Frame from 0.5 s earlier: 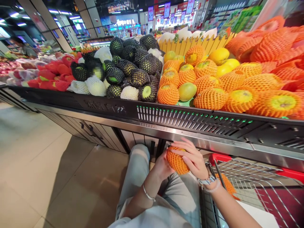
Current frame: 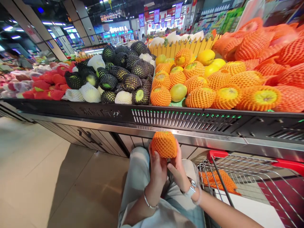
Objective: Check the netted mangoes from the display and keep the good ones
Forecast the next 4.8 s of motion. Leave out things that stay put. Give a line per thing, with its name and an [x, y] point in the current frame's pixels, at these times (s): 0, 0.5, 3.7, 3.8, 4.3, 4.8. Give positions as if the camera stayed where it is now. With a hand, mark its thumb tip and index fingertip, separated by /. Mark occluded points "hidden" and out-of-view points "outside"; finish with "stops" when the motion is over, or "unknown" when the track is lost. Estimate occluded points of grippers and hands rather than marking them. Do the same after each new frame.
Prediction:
mango in orange foam net: [164, 144] [172, 147] [179, 149] [178, 150] [178, 153] [171, 147]
left hand: [157, 150]/[155, 143] [151, 146]/[147, 136] [176, 156]/[162, 136] [179, 158]/[163, 135] [178, 154]/[173, 141] [166, 145]/[163, 140]
right hand: [170, 163]/[175, 140] [170, 156]/[175, 136] [185, 142]/[178, 139] [183, 143]/[176, 140] [178, 145]/[172, 143] [190, 138]/[179, 132]

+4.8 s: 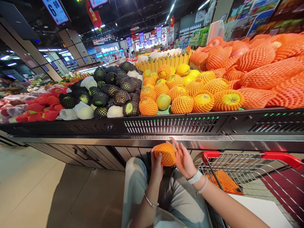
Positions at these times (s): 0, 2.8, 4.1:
mango in orange foam net: [165, 155] [144, 72] [144, 72]
orange foam net sleeve: [223, 182] [220, 172] [156, 151]
left hand: [159, 153]/[157, 148] [166, 179]/[169, 185] [148, 155]/[148, 149]
right hand: [181, 143]/[171, 138] [218, 157]/[224, 164] [163, 149]/[162, 152]

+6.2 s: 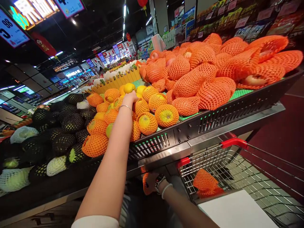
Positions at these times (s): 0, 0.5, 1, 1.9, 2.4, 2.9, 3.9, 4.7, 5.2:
yellow-green mango: [137, 97] [120, 80] [91, 223] outside outside outside [111, 225] [109, 205] [113, 208]
orange foam net sleeve: hidden hidden [138, 193] [153, 199] [157, 213] [105, 192] [126, 195] [128, 203] [129, 203]
left hand: [139, 101]/[135, 95] [125, 80]/[113, 75] outside/[69, 213] [105, 219]/[139, 205] unknown

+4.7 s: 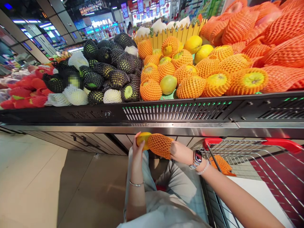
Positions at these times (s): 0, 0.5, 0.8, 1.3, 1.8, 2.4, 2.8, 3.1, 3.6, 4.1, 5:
yellow-green mango: [145, 141] [150, 142] [153, 144] [155, 144] [158, 144] [161, 144] [159, 143] [157, 146] [158, 146] [164, 145] [167, 148]
orange foam net sleeve: [161, 145] [163, 144] [164, 145] [159, 143] [162, 144] [163, 144] [160, 142] [157, 146] [159, 146] [165, 145] [167, 148]
left hand: [144, 140]/[140, 133] [145, 141]/[145, 135] [155, 146]/[148, 133] [150, 142]/[149, 134] [147, 139]/[150, 134] [150, 139]/[155, 133] [147, 139]/[151, 133] [145, 139]/[154, 132] [148, 141]/[156, 132] [153, 141]/[164, 138] [160, 143]/[165, 140]
right hand: [164, 150]/[157, 149] [161, 151]/[153, 144] [160, 148]/[152, 141] [169, 145]/[164, 143] [166, 148]/[162, 145] [167, 148]/[162, 146] [166, 148]/[159, 139] [160, 152]/[157, 146] [158, 157]/[154, 141] [163, 148]/[159, 136] [173, 141]/[164, 138]

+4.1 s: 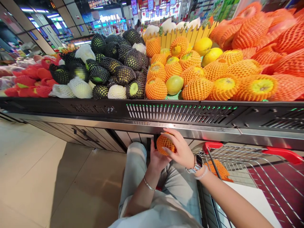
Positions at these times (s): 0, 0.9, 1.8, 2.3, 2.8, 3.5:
yellow-green mango: [165, 144] [168, 147] [178, 138] [168, 147] [169, 151] [170, 152]
orange foam net sleeve: [165, 144] [168, 147] [180, 138] [169, 148] [170, 152] [171, 152]
left hand: [153, 139]/[165, 138] [160, 142]/[166, 139] [167, 146]/[160, 131] [163, 156]/[155, 131] [182, 161]/[172, 137] [167, 147]/[171, 139]
right hand: [164, 147]/[161, 135] [175, 141]/[166, 137] [184, 129]/[175, 129] [166, 141]/[161, 139] [164, 144]/[161, 143] [166, 144]/[164, 142]

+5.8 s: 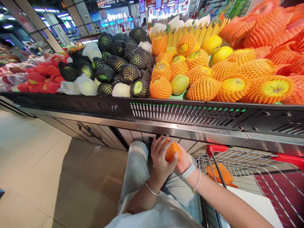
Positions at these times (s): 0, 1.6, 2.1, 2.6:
yellow-green mango: [171, 151] [161, 151] [163, 151] [162, 149]
orange foam net sleeve: [172, 151] [161, 152] [162, 151] [161, 149]
left hand: [176, 153]/[173, 141] [158, 143]/[161, 142] unknown
right hand: [169, 142]/[168, 141] [166, 159]/[157, 151] [164, 158]/[155, 149] [177, 156]/[170, 133]

